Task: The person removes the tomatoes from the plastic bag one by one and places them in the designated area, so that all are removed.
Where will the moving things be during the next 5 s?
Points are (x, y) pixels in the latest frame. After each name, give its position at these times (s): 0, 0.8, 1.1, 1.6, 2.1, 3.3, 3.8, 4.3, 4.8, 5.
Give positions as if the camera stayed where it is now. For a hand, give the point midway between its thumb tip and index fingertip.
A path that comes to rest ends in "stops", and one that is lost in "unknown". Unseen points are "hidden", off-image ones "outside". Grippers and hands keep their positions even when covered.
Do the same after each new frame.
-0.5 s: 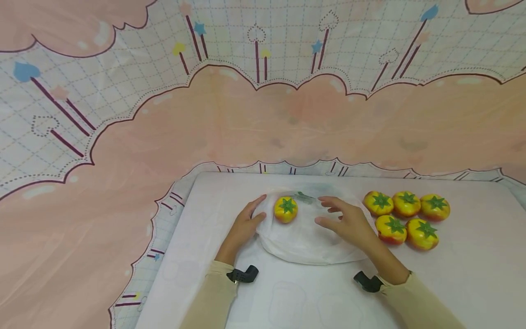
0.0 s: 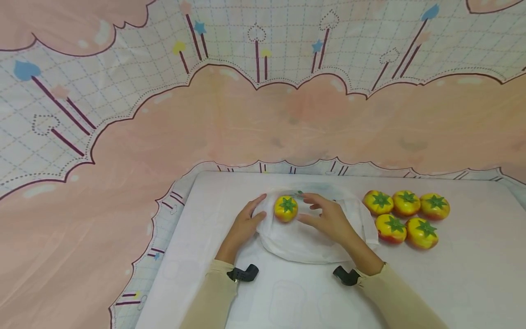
yellow-red tomato with green leaves: (285, 208) (286, 208) (286, 208) (285, 208) (286, 209) (297, 207) (308, 206) (321, 206) (338, 206) (347, 204)
right hand: (293, 206) (279, 203) (278, 204) (277, 206) (277, 207) (288, 205) (299, 203) (313, 202) (331, 201) (340, 199)

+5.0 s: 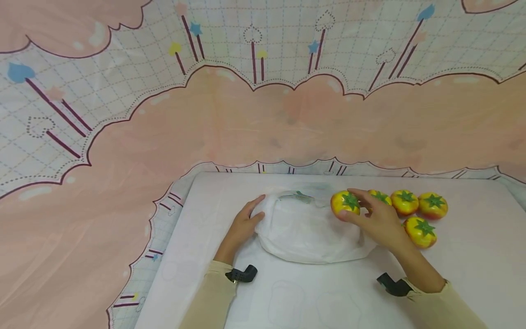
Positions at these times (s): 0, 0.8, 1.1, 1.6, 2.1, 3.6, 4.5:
yellow-red tomato with green leaves: (345, 205) (378, 210) (395, 210) (425, 209) (450, 218) (451, 233) (449, 235)
right hand: (338, 200) (371, 205) (387, 205) (421, 204) (448, 213) (448, 227) (445, 229)

